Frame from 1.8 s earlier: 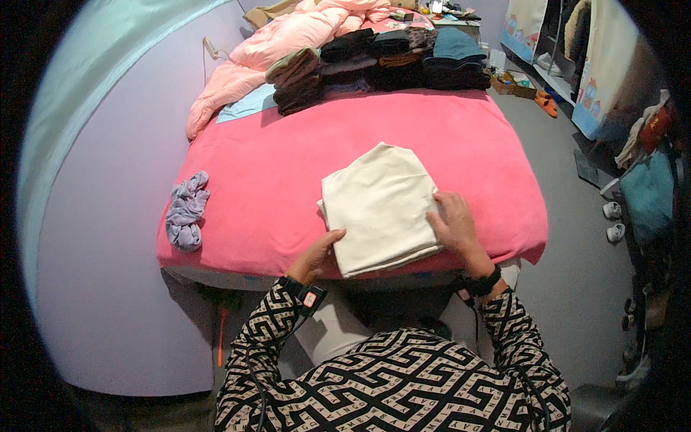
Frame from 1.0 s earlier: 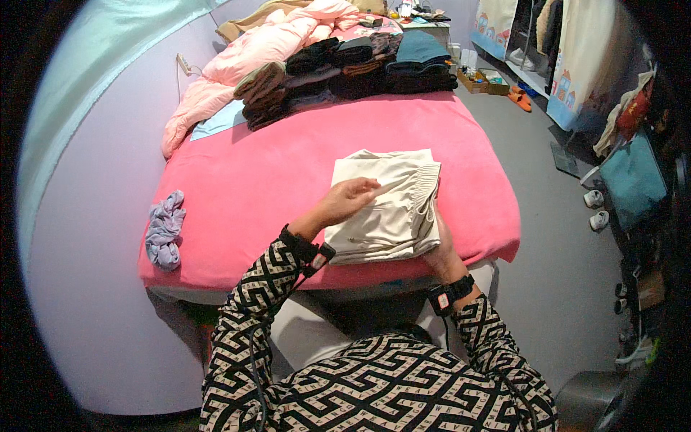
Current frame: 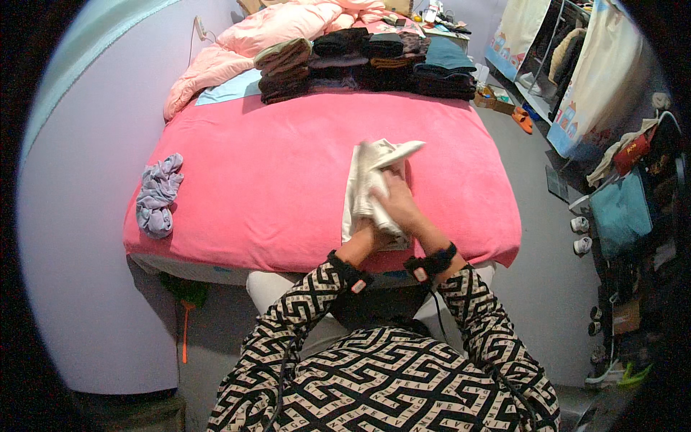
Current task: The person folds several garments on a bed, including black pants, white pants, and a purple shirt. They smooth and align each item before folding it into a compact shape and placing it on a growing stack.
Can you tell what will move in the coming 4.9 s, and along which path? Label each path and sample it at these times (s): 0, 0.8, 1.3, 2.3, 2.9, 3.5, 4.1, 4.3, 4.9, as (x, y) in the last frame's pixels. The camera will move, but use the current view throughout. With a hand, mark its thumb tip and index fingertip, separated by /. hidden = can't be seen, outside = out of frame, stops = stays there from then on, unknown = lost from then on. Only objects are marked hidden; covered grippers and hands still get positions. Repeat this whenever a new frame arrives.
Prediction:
folded white pants: (378, 192) (377, 189) (376, 194) (375, 195) (374, 198) (375, 192) (384, 171) (399, 150) (380, 192)
left hand: (404, 233)/(402, 211) (378, 226)/(373, 206) (372, 235)/(363, 206) (386, 245)/(388, 228) (388, 265)/(399, 229) (368, 246)/(376, 217) (371, 190)/(369, 174) (375, 189)/(379, 178) (324, 197)/(369, 198)
right hand: (378, 186)/(379, 178) (361, 209)/(368, 178) (358, 206)/(362, 168) (388, 148)/(391, 152) (389, 149)/(392, 152) (396, 155)/(389, 164) (413, 167)/(372, 166) (406, 146)/(384, 146) (386, 181)/(379, 176)

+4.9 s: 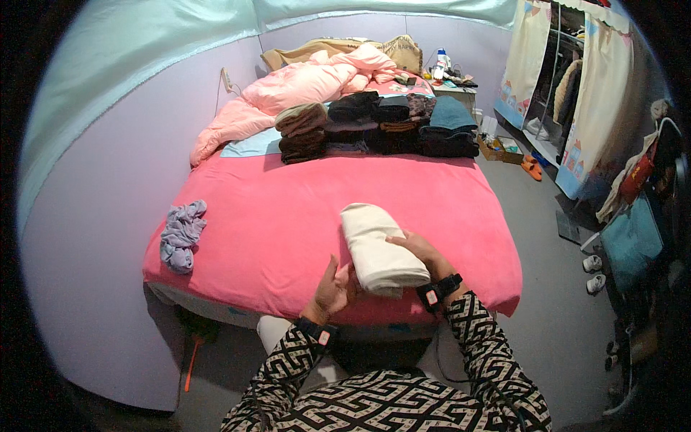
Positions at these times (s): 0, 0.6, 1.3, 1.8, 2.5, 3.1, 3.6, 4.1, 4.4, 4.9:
folded white pants: (380, 251) (355, 257) (425, 218) (433, 54) (418, 105) stops
purple patterned shirt: (182, 235) (182, 235) (182, 235) (182, 235) (182, 235) (182, 235) (182, 235) (181, 234) (256, 194) (378, 230)
left hand: (330, 254)/(370, 255) (332, 237)/(350, 236) (369, 191)/(380, 195) (374, 204)/(385, 204) (377, 205)/(388, 203) (381, 198)/(394, 202) (268, 218)/(259, 220) (197, 221)/(200, 221) (297, 208)/(307, 204) (326, 256)/(322, 234)
right hand: (387, 240)/(382, 236) (389, 292)/(376, 285) (467, 233)/(450, 217) (452, 49)/(442, 51) (433, 117)/(433, 117) (438, 253)/(428, 240) (430, 247)/(425, 238) (429, 247)/(426, 241) (427, 244)/(424, 239) (422, 241)/(420, 235)

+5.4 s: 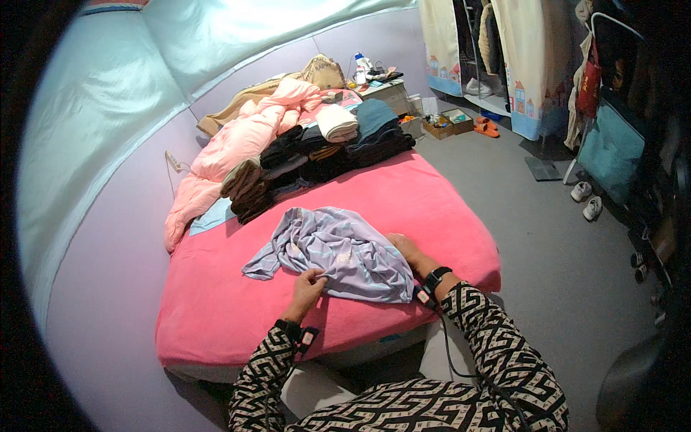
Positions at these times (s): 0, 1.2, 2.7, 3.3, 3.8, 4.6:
purple patterned shirt: (337, 253) (314, 259) (323, 313) (313, 317) (316, 318) (318, 325)
left hand: (325, 279)/(325, 273) (259, 302)/(264, 301) (292, 334)/(267, 308) (295, 345)/(289, 332) (296, 348)/(297, 331) (321, 362)/(318, 350)
right hand: (380, 247)/(379, 248) (381, 244)/(380, 244) (357, 303)/(351, 276) (326, 327)/(324, 325) (335, 342)/(322, 323) (329, 326)/(325, 319)

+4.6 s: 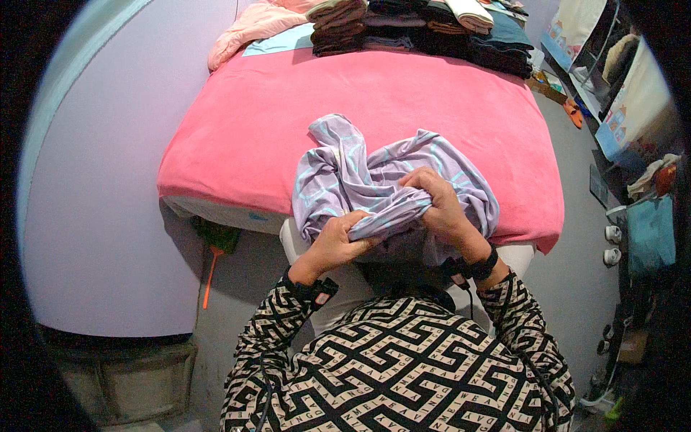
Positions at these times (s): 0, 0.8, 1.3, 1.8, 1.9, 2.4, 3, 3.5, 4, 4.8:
purple patterned shirt: (389, 194) (391, 199) (392, 198) (397, 197) (397, 197) (395, 197) (399, 200) stops
left hand: (368, 241)/(372, 225) (352, 216)/(355, 203) (360, 213)/(354, 199) (382, 230)/(378, 212) (365, 213)/(362, 197) (376, 234)/(380, 215) (363, 204)/(391, 203) (355, 199)/(373, 189) (357, 201)/(373, 188) (376, 210)/(384, 192)
right hand: (405, 201)/(405, 192) (401, 228)/(391, 212) (400, 215)/(396, 202) (410, 195)/(407, 182) (403, 215)/(398, 196) (406, 210)/(401, 198) (401, 188)/(389, 189) (385, 217)/(380, 205) (403, 195)/(405, 175) (403, 201)/(407, 195)

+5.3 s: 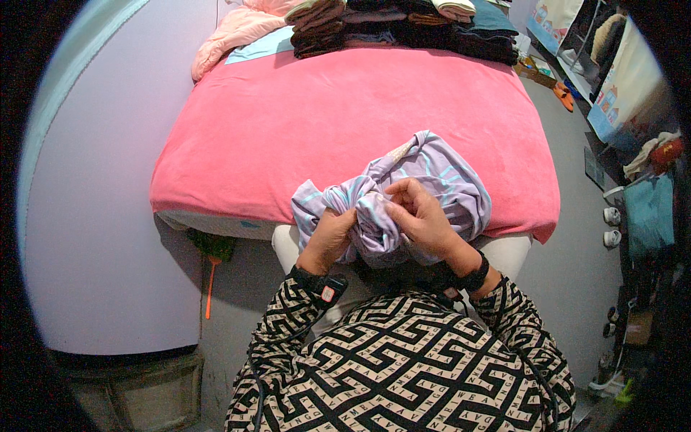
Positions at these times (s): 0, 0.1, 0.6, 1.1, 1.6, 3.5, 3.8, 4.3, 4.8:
purple patterned shirt: (389, 199) (389, 199) (391, 198) (390, 198) (394, 199) (407, 198) (408, 199) (402, 200) (356, 206)
left hand: (364, 204)/(370, 190) (363, 204)/(370, 191) (358, 201)/(369, 186) (371, 209)/(380, 197) (362, 194)/(370, 184) (365, 189)/(365, 183) (333, 169)/(338, 168) (332, 181)/(342, 185) (141, 137)/(140, 126)
right hand: (387, 206)/(388, 194) (393, 197)/(394, 190) (406, 183)/(408, 182) (394, 191)/(394, 185) (424, 168)/(408, 171) (393, 190)/(396, 192) (398, 184)/(401, 186) (394, 202)/(390, 195) (478, 138)/(472, 145)

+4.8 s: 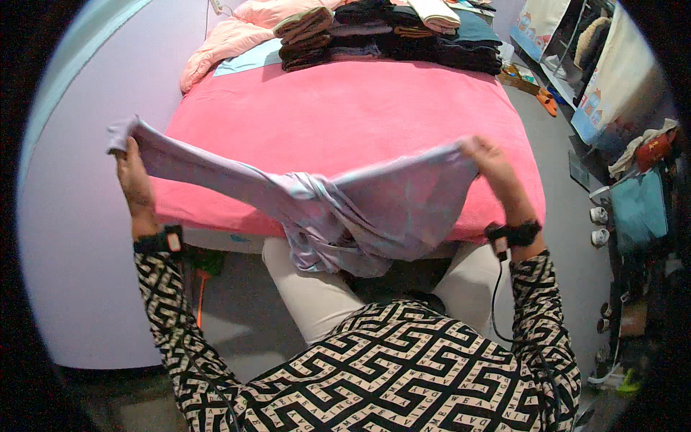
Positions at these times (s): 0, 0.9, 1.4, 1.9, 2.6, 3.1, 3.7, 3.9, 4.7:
purple patterned shirt: (345, 211) (364, 186) (355, 191) (350, 194) (365, 179) (366, 195) (372, 176) (359, 181) (325, 164)
left hand: (129, 142)/(129, 131) (249, 159)/(247, 149) (304, 189)/(296, 163) (282, 199)/(284, 191) (365, 235)/(369, 224) (387, 249)/(395, 239) (409, 168)/(408, 156) (396, 173)/(394, 162) (221, 118)/(214, 122)
right hand: (464, 143)/(458, 150) (422, 175)/(422, 157) (400, 196)/(393, 189) (425, 167)/(417, 168) (378, 238)/(364, 232) (376, 279)/(359, 285) (479, 148)/(474, 138) (427, 183)/(419, 171) (420, 177)/(432, 188)

